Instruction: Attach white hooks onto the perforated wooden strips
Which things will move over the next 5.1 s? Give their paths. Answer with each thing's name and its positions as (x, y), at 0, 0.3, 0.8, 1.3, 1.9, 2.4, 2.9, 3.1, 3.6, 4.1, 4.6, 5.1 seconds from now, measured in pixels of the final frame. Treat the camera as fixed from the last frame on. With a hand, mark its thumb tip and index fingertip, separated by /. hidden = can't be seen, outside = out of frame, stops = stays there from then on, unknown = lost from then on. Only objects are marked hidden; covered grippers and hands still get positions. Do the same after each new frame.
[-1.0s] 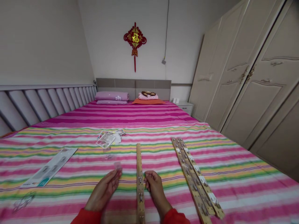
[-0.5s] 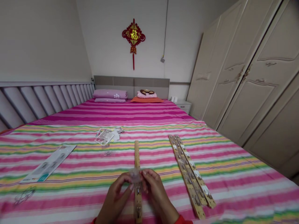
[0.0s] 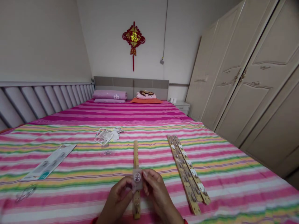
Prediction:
clear adhesive hook: (137, 178) (137, 177) (137, 178) (139, 175) (139, 182) (138, 178) (138, 168) (136, 168) (137, 167) (136, 164) (136, 160) (136, 161)
left hand: (135, 188)/(136, 188) (137, 187)/(137, 186) (136, 183)/(134, 185) (137, 182)/(135, 180) (139, 179)/(139, 180) (137, 179)/(135, 173) (138, 165)/(137, 164) (131, 160)/(134, 165) (136, 167)/(137, 168) (135, 160)/(135, 161) (136, 157)/(135, 158) (136, 158)/(134, 159)
right hand: (144, 171)/(141, 177) (145, 172)/(142, 172) (141, 181)/(142, 178) (144, 176)/(145, 181) (144, 179)/(143, 178) (142, 179)/(142, 179) (141, 165)/(140, 166) (140, 166)/(139, 165) (140, 162)/(140, 157) (138, 159)/(139, 160) stops

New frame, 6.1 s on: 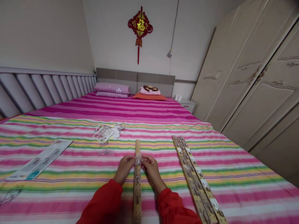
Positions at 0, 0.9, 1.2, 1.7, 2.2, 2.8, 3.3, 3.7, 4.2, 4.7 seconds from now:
clear adhesive hook: (106, 152) (106, 152) (106, 152) (106, 152) (106, 152) (106, 152) (106, 152) (107, 152) (106, 156) (107, 162)
clear adhesive hook: (103, 152) (103, 152) (103, 152) (103, 152) (103, 152) (103, 152) (103, 152) (105, 152) (105, 157) (103, 161)
left hand: (138, 158)/(136, 160) (138, 160)/(135, 162) (137, 160)/(135, 162) (137, 161)/(135, 162) (137, 160)/(135, 162) (137, 161)/(134, 162) (121, 156)/(120, 156) (107, 155)/(109, 152) (104, 155)/(103, 155) (106, 164)/(102, 162)

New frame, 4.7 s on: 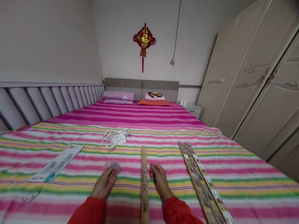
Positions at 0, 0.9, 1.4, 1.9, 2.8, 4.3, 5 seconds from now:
clear adhesive hook: (115, 167) (128, 176) (140, 173) (151, 177) (148, 187) (145, 174) (146, 157)
clear adhesive hook: (111, 166) (117, 173) (118, 173) (117, 173) (114, 173) stops
left hand: (114, 169)/(111, 167) (121, 176)/(118, 173) (118, 178)/(117, 174) unknown
right hand: (151, 166)/(150, 166) (132, 177)/(132, 181) (141, 177)/(141, 176) (152, 182)/(152, 184) (151, 187)/(148, 188) (150, 178)/(148, 180) (148, 157)/(149, 158)

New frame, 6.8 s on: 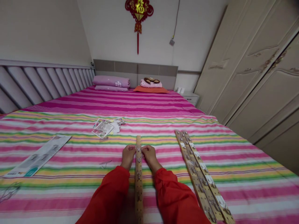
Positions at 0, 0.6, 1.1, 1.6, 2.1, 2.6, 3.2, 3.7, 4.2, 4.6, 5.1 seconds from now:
clear adhesive hook: (106, 164) (104, 164) (103, 164) (115, 169) (134, 180) (141, 199) (141, 193) (141, 176) (139, 167) (138, 164) (140, 140)
left hand: (138, 148)/(135, 147) (119, 157)/(118, 154) (103, 164)/(103, 163) (115, 177)/(114, 171) (132, 188)/(132, 180) (141, 202)/(140, 191) (140, 195)/(142, 188) (138, 174)/(138, 163) (139, 165)/(140, 164) (138, 163)/(134, 161) (139, 138)/(137, 136)
right hand: (142, 148)/(143, 149) (148, 153)/(149, 156) (150, 170)/(150, 174) (142, 189)/(142, 188) (141, 187)/(143, 170) (142, 197)/(136, 194) (149, 178)/(144, 174) (146, 173)/(146, 171) (143, 167)/(143, 166) (141, 163)/(143, 164) (142, 138)/(144, 140)

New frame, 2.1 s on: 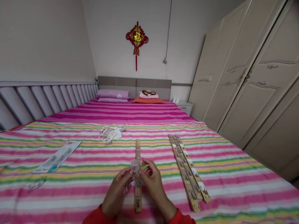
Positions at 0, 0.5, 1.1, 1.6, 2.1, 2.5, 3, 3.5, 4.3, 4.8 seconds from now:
clear adhesive hook: (135, 166) (140, 175) (140, 172) (139, 163) (139, 159) (138, 157) (139, 141) (138, 142) stops
left hand: (134, 171)/(134, 168) (140, 178)/(139, 175) (140, 173)/(141, 171) (138, 162)/(138, 156) (139, 158)/(139, 158) (138, 157)/(135, 157) (138, 140)/(137, 139) (138, 142)/(137, 142) (137, 143)/(137, 143) (137, 144)/(136, 144)
right hand: (140, 171)/(141, 160) (141, 174)/(137, 171) (145, 164)/(142, 162) (144, 162)/(144, 162) (141, 159)/(142, 160) (140, 157)/(141, 159) (141, 141)/(142, 142) (141, 143)/(141, 143) stops

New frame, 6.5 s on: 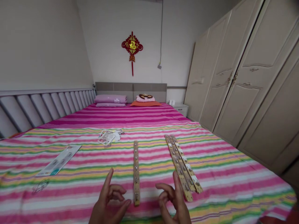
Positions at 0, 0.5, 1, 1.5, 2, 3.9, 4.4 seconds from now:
perforated wooden strip: (136, 169) (136, 169) (137, 167) (137, 165) (138, 169) hidden (126, 169)
left hand: (127, 196)/(110, 171) (130, 193)/(118, 177) (139, 190)/(132, 176) (138, 184)/(132, 176) (132, 173)/(133, 177) (100, 143)/(105, 146) (129, 167)/(124, 159)
right hand: (161, 198)/(170, 174) (150, 197)/(150, 178) (142, 199)/(140, 195) (139, 184)/(139, 192) (139, 175)/(135, 184) unknown

